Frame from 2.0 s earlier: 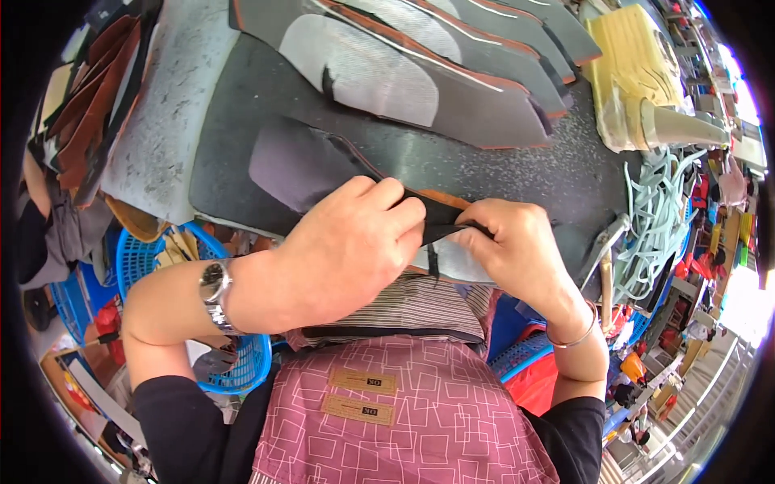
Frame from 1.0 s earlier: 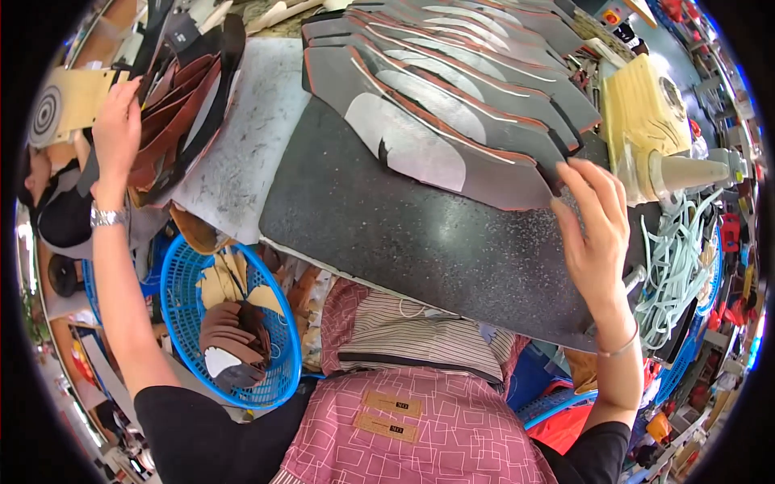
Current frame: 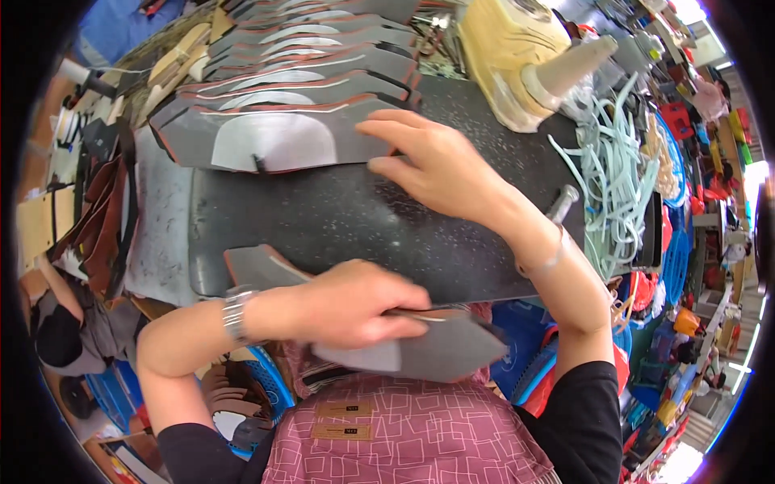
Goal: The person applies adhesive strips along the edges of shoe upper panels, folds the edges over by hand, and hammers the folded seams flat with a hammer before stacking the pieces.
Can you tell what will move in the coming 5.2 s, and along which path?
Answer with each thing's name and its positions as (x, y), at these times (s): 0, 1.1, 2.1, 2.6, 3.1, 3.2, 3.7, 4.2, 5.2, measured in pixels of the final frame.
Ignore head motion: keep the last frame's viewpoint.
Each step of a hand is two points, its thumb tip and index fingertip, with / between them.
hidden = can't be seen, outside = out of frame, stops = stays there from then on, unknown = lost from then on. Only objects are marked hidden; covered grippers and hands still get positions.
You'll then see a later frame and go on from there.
grey shoe upper panel with black lining: (369, 339) (412, 301) (394, 305) (415, 314) (464, 275) (464, 275) (444, 286) (426, 297) (416, 299)
steel hammer with wooden handle: (559, 212) (545, 282) (517, 298) (494, 309) (545, 265) (540, 270) (512, 283) (492, 293) (430, 329)
left hand: (412, 330)/(407, 314) (458, 274)/(464, 262) (430, 302)/(449, 282) (402, 313)/(406, 304) (462, 260)/(467, 244) (450, 264)/(456, 247) (427, 281)/(440, 265) (399, 295)/(405, 280) (330, 316)/(344, 297)
right hand: (384, 169)/(368, 128) (521, 285)/(537, 268) (502, 294)/(512, 273) (482, 306)/(488, 290) (518, 269)/(528, 255) (519, 267)/(525, 253) (502, 269)/(510, 253) (480, 285)/(489, 266) (424, 315)/(421, 294)

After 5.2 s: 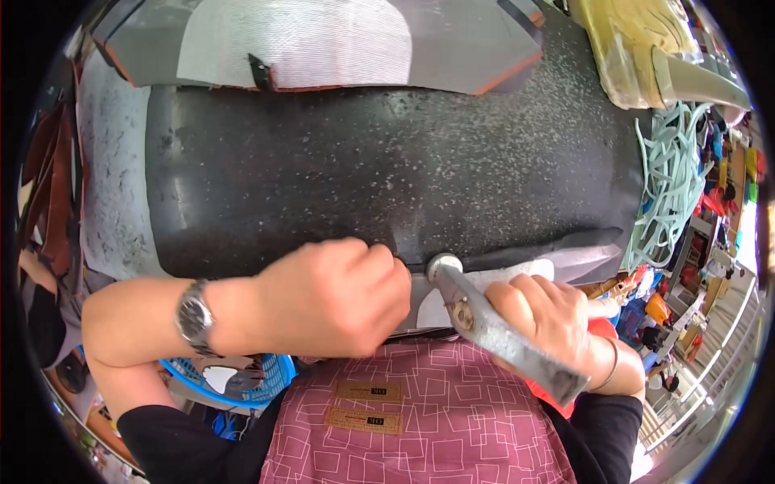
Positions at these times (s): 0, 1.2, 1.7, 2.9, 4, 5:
grey shoe upper panel with black lining: (472, 284) (435, 286) (433, 293) (441, 226) (441, 240) (461, 245)
steel hammer with wooden handle: (490, 329) (462, 312) (519, 297) (631, 245) stops
pale blue adhesive strip: hidden hidden hidden hidden (674, 135) (481, 303)
left hand: (359, 305)/(381, 282) (340, 306)/(348, 279) (343, 294)/(340, 279) (415, 306)/(456, 277) (431, 309)/(459, 288) (389, 333)/(365, 282)
right hand: (487, 313)/(494, 293) (452, 309)/(448, 287) (506, 292)/(506, 272) (675, 134)/(666, 126) (668, 133)/(670, 129) (481, 296)/(482, 285)

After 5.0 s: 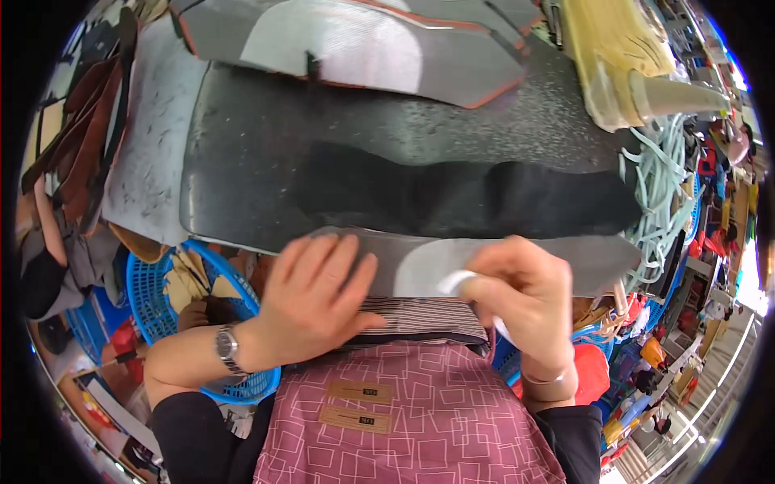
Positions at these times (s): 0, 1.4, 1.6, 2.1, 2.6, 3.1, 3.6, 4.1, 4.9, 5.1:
grey shoe upper panel with black lining: (454, 238) (461, 237) (467, 237) (451, 238) (449, 241) (452, 240) (447, 238) (430, 228) (437, 253) (438, 250)
pale blue adhesive strip: (466, 284) (442, 271) (448, 271) (444, 244) (449, 245) (459, 241) (456, 241) (369, 227) hidden hidden
left hand: (379, 314)/(365, 259) (362, 283)/(379, 267) (367, 284)/(380, 265) (381, 284)/(407, 269) (453, 290)/(473, 261) (482, 282)/(496, 249) (509, 280)/(536, 236) (496, 257)/(524, 189) (492, 269)/(515, 234) (494, 269)/(520, 236)
right hand: (467, 277)/(469, 268) (396, 247)/(403, 246) (400, 249)/(413, 246) (501, 250)/(512, 243) (512, 238)/(517, 228) (552, 225)/(558, 214) (549, 214)/(554, 205) (520, 264)/(520, 238) (533, 262)/(533, 238) (582, 234)/(567, 228)

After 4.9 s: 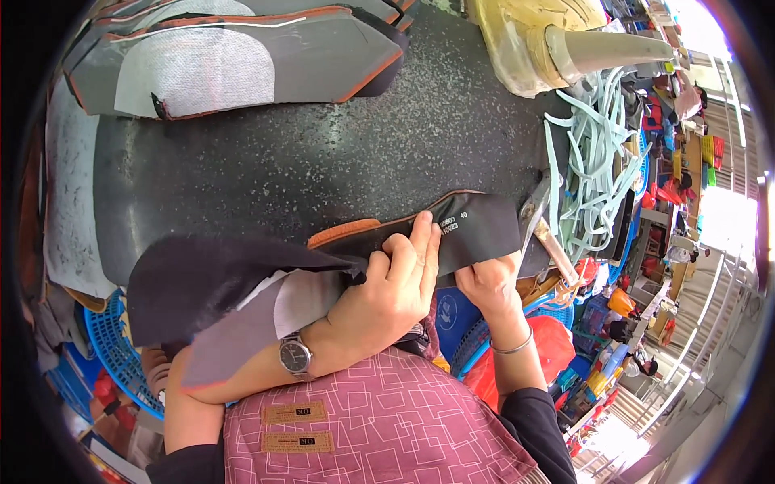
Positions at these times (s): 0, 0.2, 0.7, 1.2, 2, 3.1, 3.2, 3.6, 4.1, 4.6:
grey shoe upper panel with black lining: (345, 260) (345, 257) (347, 248) (344, 251) (344, 248) (334, 265) (341, 266) (335, 281) (341, 275) (325, 273)
left hand: (407, 268)/(426, 227) (410, 267)/(432, 228) (434, 268)/(447, 236) (436, 267)/(459, 227) (443, 275)/(460, 233) (254, 315)/(267, 292) (256, 319)/(264, 293) (222, 269)/(191, 215) (210, 284)/(217, 259) (237, 319)/(234, 263)
right hand: (456, 251)/(450, 227) (506, 216)/(487, 210) (474, 190)/(473, 205) (472, 201)/(479, 201) (488, 210)/(489, 201) (319, 320)/(296, 274) (302, 312)/(276, 269) (305, 309)/(273, 281) (286, 310)/(255, 286) (268, 308)/(244, 283)

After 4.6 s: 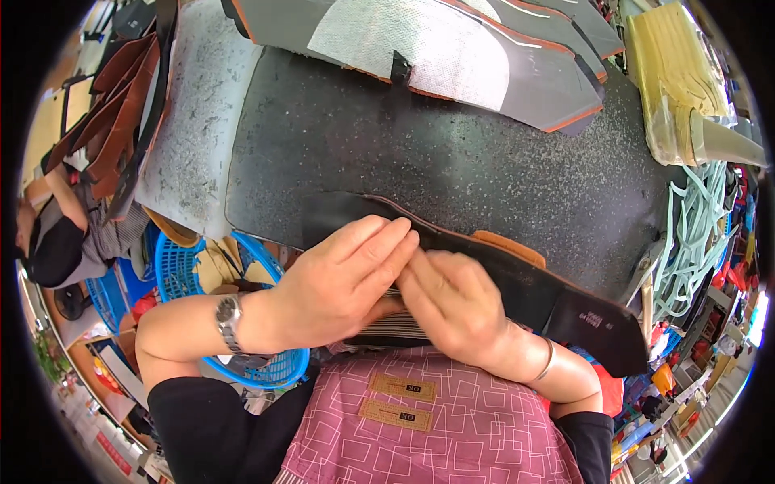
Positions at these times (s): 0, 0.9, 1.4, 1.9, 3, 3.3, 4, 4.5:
grey shoe upper panel with black lining: (490, 278) (501, 258) (478, 258) (73, 83) hidden hidden hidden hidden
grey shoe upper panel with black lining: (415, 48) (415, 48) (415, 48) (415, 48) (465, 19) (453, 13) (407, 15) (452, 266)
left hand: (376, 299)/(407, 247) (454, 305)/(477, 280) (467, 316)/(464, 306) (75, 84)/(77, 60) outside outside unknown
right hand: (417, 297)/(406, 268) (524, 291)/(510, 277) (524, 320)/(515, 291) (565, 161)/(564, 132) (527, 22)/outside outside (490, 87)/(489, 68) (640, 300)/(653, 271)

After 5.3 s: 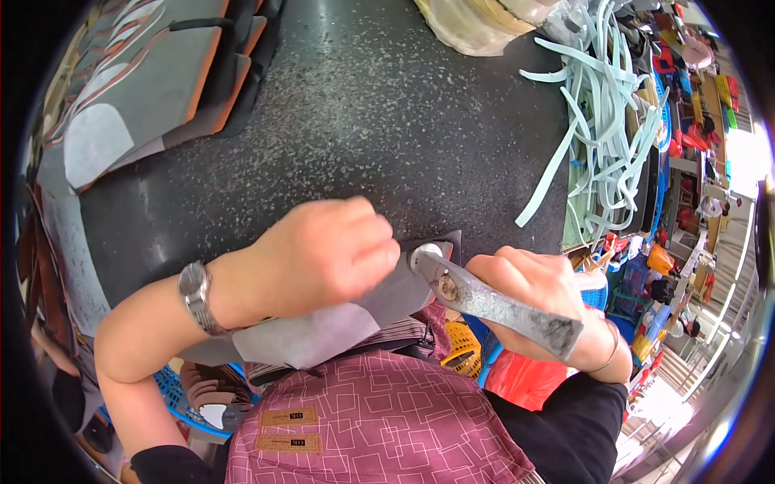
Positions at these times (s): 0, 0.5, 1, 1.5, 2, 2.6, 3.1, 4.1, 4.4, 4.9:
grey shoe upper panel with black lining: (321, 321) (333, 327) (338, 330) (329, 341) (361, 323) (402, 288) (393, 298) (399, 269) (410, 266) (400, 268)
steel hammer with wooden handle: (482, 300) (483, 303) (471, 315) (465, 327) (534, 279) (487, 287) (480, 296) (495, 272) (502, 248) (465, 282)
left hand: (371, 269)/(366, 262) (354, 285)/(366, 261) (363, 304)/(373, 279) (362, 323)/(361, 300) (400, 300)/(396, 293) (385, 288)/(392, 268) (359, 314)/(369, 293) (363, 276)/(367, 250) (360, 277)/(369, 255) (342, 294)/(337, 281)
right hand: (471, 306)/(473, 269) (457, 286)/(466, 264) (458, 293)/(463, 282) (444, 308)/(447, 300) (471, 296)/(477, 272) (470, 279)/(484, 256) (456, 289)/(477, 280) (465, 287)/(480, 267) (452, 266)/(458, 243) (419, 286)/(424, 267)

